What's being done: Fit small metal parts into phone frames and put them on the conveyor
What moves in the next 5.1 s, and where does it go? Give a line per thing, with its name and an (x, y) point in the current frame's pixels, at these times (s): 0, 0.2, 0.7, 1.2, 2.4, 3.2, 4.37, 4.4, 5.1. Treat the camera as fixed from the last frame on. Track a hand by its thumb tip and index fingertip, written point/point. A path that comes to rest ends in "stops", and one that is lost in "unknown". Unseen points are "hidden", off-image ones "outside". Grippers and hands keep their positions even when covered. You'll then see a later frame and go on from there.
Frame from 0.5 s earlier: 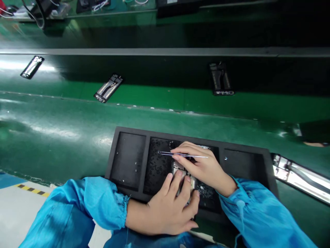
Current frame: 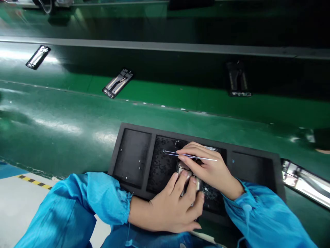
purple tweezers: (191, 156) (194, 154) (193, 157) (191, 157) (217, 151) (263, 139) (224, 131) (229, 131) (299, 173)
black and silver phone frame: (188, 189) (188, 189) (188, 189) (188, 189) (188, 189) (188, 189) (188, 189) (188, 189) (209, 194)
left hand: (199, 224)/(202, 193) (200, 225)/(203, 194) (201, 224)/(203, 193) (200, 225)/(204, 194) (183, 153)/(184, 152) (183, 151)/(178, 148) (201, 154)/(200, 144) (202, 153)/(200, 143) (190, 185)/(196, 158)
right hand: (181, 156)/(177, 155) (184, 155)/(178, 154) (181, 157)/(179, 156) (180, 156)/(178, 156) (208, 149)/(199, 152) (262, 130)/(244, 150) (225, 124)/(224, 117) (229, 123)/(228, 116) (295, 167)/(260, 157)

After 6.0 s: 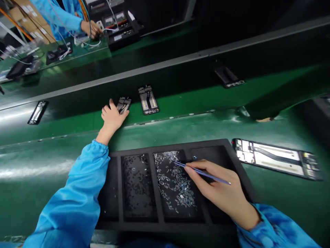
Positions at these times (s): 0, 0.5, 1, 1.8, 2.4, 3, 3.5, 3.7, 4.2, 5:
purple tweezers: (203, 173) (193, 182) (188, 186) (166, 173) (162, 171) (161, 175) (175, 168) (164, 169) (149, 170) (147, 172)
black and silver phone frame: (121, 109) (123, 107) (121, 101) (157, 206) (160, 206) stops
left hand: (127, 113)/(111, 99) (127, 111)/(112, 93) (128, 109)/(109, 89) (178, 226)/(163, 193) (176, 229)/(166, 198) (175, 227)/(166, 198) (176, 230)/(167, 198) (175, 229)/(166, 198) (173, 227)/(166, 198) (173, 227)/(165, 199)
right hand: (187, 167)/(186, 168) (183, 177)/(178, 172) (182, 179)/(176, 178) (150, 173)/(158, 179) (146, 170)/(155, 177) (147, 174)/(150, 177) (160, 164)/(157, 154) (155, 170)/(150, 165) (143, 173)/(138, 169) (142, 172)/(137, 172)

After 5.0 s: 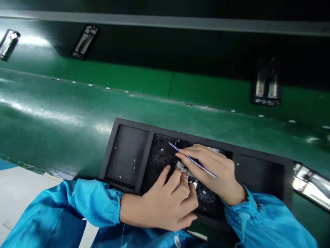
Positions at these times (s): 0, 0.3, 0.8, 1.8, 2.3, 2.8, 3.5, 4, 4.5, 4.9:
purple tweezers: (192, 160) (196, 162) (194, 169) (232, 162) (227, 168) (234, 169) (236, 171) (235, 172) (236, 171) (263, 180)
left hand: (196, 214)/(194, 188) (195, 216)/(193, 187) (195, 217)/(193, 188) (198, 220)/(196, 189) (184, 155)/(182, 159) (182, 159)/(183, 158) (181, 157)/(183, 157) (182, 157)/(182, 156) (179, 157)/(182, 157) (177, 157)/(181, 156)
right hand: (181, 157)/(179, 155) (185, 158)/(184, 158) (185, 168)/(181, 166) (212, 155)/(211, 163) (214, 160)/(212, 171) (221, 158)/(216, 170) (222, 160)/(217, 172) (222, 160)/(216, 173) (223, 160)/(216, 172) (247, 165)/(237, 178)

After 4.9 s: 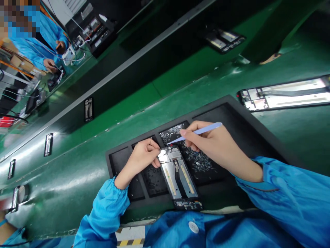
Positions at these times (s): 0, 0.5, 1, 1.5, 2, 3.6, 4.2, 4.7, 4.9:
purple tweezers: (194, 134) (191, 139) (197, 136) (196, 136) (212, 131) (198, 127) (256, 146) (180, 150) (186, 157)
black and silver phone frame: (89, 110) (89, 110) (89, 110) (89, 110) (89, 110) (106, 97) (122, 129) (180, 196) (181, 191)
left hand: (157, 154)/(158, 151) (158, 154)/(159, 151) (158, 153)/(158, 151) (158, 153)/(159, 152) (170, 146)/(168, 147) (122, 91)/(103, 86) (128, 134)/(105, 118) (199, 203)/(175, 177) (212, 230)/(188, 188)
right hand: (175, 132)/(188, 143) (174, 138)/(186, 146) (179, 135)/(193, 146) (179, 135)/(191, 143) (193, 132)/(196, 138) (186, 131)/(187, 134) (217, 148)/(221, 161) (172, 149)/(169, 134) (174, 154)/(175, 140)

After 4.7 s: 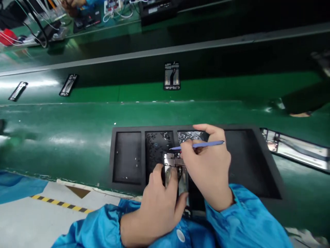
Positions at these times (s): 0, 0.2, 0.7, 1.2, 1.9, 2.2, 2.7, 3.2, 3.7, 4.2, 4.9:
purple tweezers: (197, 145) (200, 154) (197, 155) (194, 158) (189, 159) (192, 157) (212, 141) (177, 140) (173, 141) (188, 138) (189, 138)
left hand: (186, 195)/(174, 167) (185, 217)/(179, 181) (183, 232)/(181, 188) (177, 225)/(183, 184) (176, 222)/(183, 186) (177, 222)/(183, 186) (180, 212)/(183, 185) (177, 195)/(182, 184) (176, 195)/(182, 183) (163, 161)/(164, 152) (173, 153)/(170, 152)
right hand: (188, 142)/(194, 128) (188, 147)/(196, 135) (185, 149)/(196, 140) (182, 152)/(184, 146) (170, 147)/(176, 155) (172, 148)/(180, 156) (190, 139)/(193, 134) (169, 145)/(167, 143) (166, 145)/(164, 144) (178, 141)/(178, 144) (184, 142)/(182, 148)

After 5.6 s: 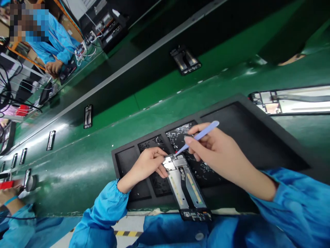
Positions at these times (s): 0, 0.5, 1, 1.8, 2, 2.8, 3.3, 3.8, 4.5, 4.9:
purple tweezers: (196, 138) (195, 144) (200, 142) (198, 142) (200, 142) (244, 145) (201, 149) (219, 148) (204, 152) (199, 163)
black and silver phone frame: (186, 187) (186, 187) (186, 187) (186, 187) (186, 187) (186, 187) (186, 187) (186, 187) (185, 185) (134, 122)
left hand: (168, 160)/(168, 157) (168, 159)/(168, 157) (168, 159)/(168, 157) (171, 158)/(169, 158) (171, 158)/(168, 158) (181, 168)/(178, 152) (174, 159)/(177, 154) (179, 156)/(178, 156) (200, 192)/(179, 169) (140, 122)/(122, 100)
right hand: (184, 139)/(188, 135) (182, 144)/(189, 145) (186, 142)/(194, 144) (185, 142)/(192, 142) (188, 142)/(195, 144) (227, 142)/(229, 143) (189, 149)/(194, 150) (210, 144)/(209, 144) (195, 154)/(189, 153) (199, 159)/(189, 159)

